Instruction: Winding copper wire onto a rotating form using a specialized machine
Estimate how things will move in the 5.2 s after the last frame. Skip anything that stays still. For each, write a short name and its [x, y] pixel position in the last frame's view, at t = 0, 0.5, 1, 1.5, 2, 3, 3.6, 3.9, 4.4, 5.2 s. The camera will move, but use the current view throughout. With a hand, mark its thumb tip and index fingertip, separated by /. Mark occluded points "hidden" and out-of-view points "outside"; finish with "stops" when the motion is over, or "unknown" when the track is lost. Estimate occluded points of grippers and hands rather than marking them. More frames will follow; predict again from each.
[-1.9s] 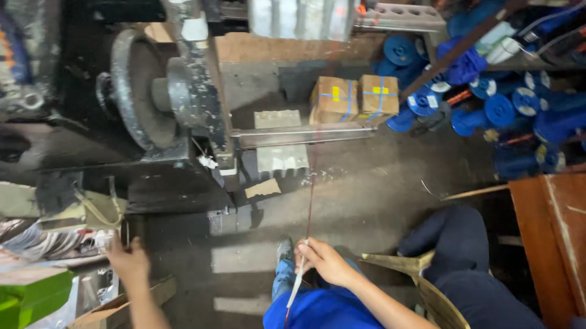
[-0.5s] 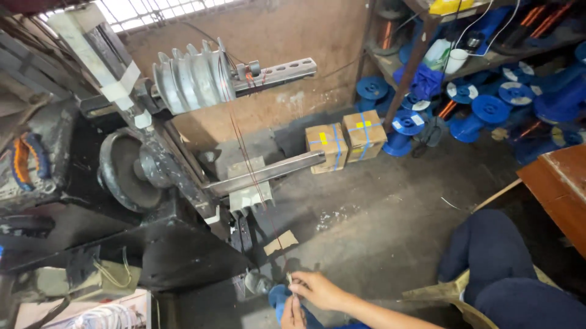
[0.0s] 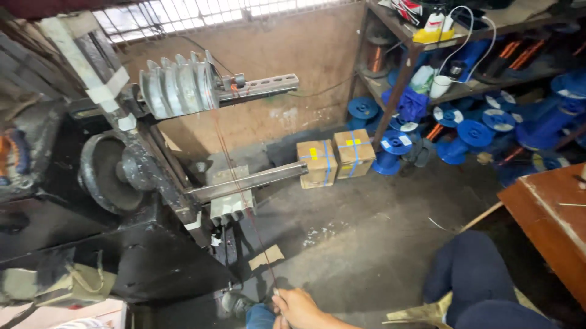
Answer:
copper wire: [269, 267] [273, 270] [276, 274] [269, 265] [267, 261] [262, 250] [259, 239] [261, 246] [257, 236] [261, 243]
right hand: [274, 296]/[276, 307] [277, 302]/[281, 308] [272, 301]/[285, 309] [266, 294]/[277, 303] [256, 282]/[263, 305] [254, 272]/[272, 289] [252, 262]/[269, 281] stops

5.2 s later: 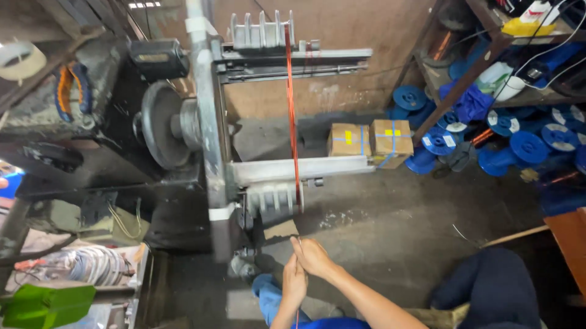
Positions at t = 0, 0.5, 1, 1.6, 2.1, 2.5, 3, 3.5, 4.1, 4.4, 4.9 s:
left hand: [299, 255]/[308, 254] [299, 255]/[305, 244] [301, 255]/[304, 242] [299, 255]/[304, 244] [300, 251]/[305, 241] [302, 252]/[310, 243] [302, 252]/[305, 237] [300, 252]/[303, 236] [298, 249]/[308, 245] [300, 255]/[310, 261] [300, 252]/[309, 257]

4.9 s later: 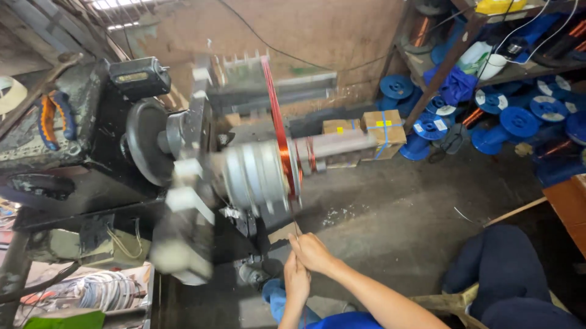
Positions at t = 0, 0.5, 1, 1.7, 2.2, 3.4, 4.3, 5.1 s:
left hand: [299, 253]/[309, 256] [300, 250]/[308, 245] [297, 246]/[308, 247] [301, 253]/[309, 246] [300, 255]/[309, 253] [301, 258]/[310, 257] [301, 252]/[311, 250] [298, 251]/[305, 243]

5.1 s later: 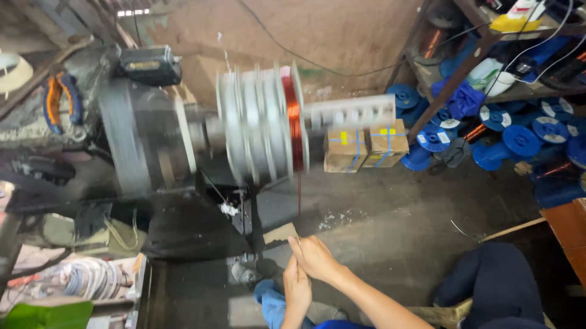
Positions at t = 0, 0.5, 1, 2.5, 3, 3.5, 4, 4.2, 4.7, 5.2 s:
copper wire: [299, 218] [300, 224] [300, 222] [299, 231] [298, 212] [303, 229] [298, 209] [297, 219] [294, 216] [300, 226]
left hand: [301, 258]/[308, 250] [301, 254]/[311, 250] [302, 255]/[307, 245] [303, 265]/[311, 261] [300, 256]/[302, 238] [307, 258]/[314, 250] [302, 256]/[311, 254] [301, 255]/[309, 249] [299, 257]/[307, 252] [304, 255]/[313, 252]
right hand: [290, 239]/[300, 257] [292, 239]/[304, 260] [290, 238]/[304, 261] [292, 247]/[307, 267] [289, 235]/[305, 258] [296, 242]/[308, 261] [289, 236]/[308, 259] [289, 236]/[303, 257] [286, 238]/[299, 259] [292, 237]/[305, 256]

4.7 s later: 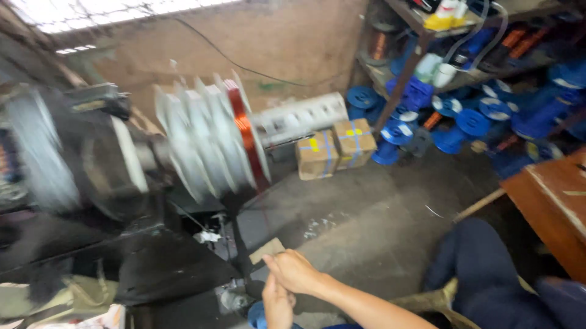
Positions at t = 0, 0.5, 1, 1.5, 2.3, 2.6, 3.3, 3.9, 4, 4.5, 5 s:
copper wire: [270, 233] [278, 242] [275, 229] [278, 232] [280, 234] [276, 230] [278, 234] [283, 238] [280, 232] [281, 242] [278, 230]
right hand: [265, 257]/[281, 275] [271, 254]/[287, 271] [270, 249]/[286, 267] [272, 255]/[285, 271] [276, 258]/[288, 273] [272, 254]/[285, 270] [273, 260]/[286, 275] [276, 261]/[291, 278] [273, 257]/[287, 273] stops

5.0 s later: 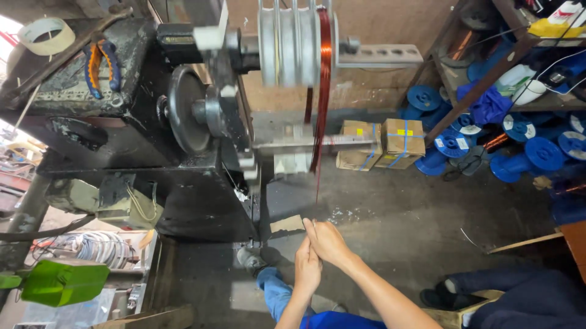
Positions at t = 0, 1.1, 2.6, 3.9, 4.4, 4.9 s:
copper wire: [317, 199] [317, 205] [317, 215] [317, 196] [313, 196] [308, 179]
white wire guide sleeve: hidden hidden hidden [318, 246] [313, 257] [313, 247]
left hand: [313, 239]/[319, 226] [316, 240]/[326, 234] [317, 247]/[324, 239] [314, 255]/[315, 258] unknown
right hand: [305, 220]/[318, 243] [308, 222]/[317, 243] [308, 228]/[317, 247] [321, 227]/[309, 231] [311, 222]/[305, 228] [313, 202]/[305, 207]

